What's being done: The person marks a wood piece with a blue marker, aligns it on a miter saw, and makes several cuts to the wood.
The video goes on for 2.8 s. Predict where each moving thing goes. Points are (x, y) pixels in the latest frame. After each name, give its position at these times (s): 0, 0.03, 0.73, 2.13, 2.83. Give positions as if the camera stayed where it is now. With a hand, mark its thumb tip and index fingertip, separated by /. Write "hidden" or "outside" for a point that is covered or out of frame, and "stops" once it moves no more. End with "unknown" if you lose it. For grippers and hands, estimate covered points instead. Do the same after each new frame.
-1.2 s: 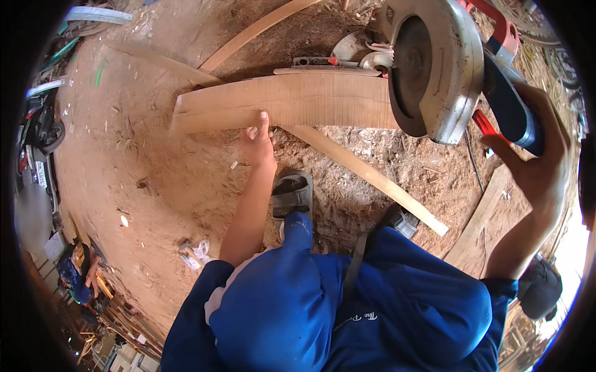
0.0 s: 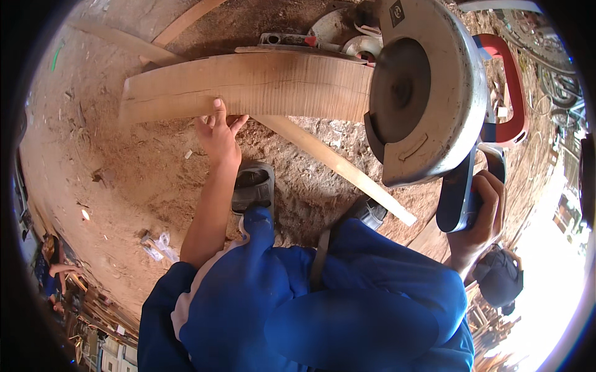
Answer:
miter saw head with silver blade guard and red and blue handles: (442, 107) (441, 107) (425, 109) (419, 110) (418, 105)
left hand: (217, 98)/(208, 100) (217, 98)/(208, 100) (216, 99)/(204, 103) (220, 99)/(221, 103) (241, 134)/(232, 149)
right hand: (457, 184)/(475, 176) (456, 185)/(474, 176) (436, 179)/(444, 177) (421, 178)/(430, 176) (419, 178)/(429, 174)

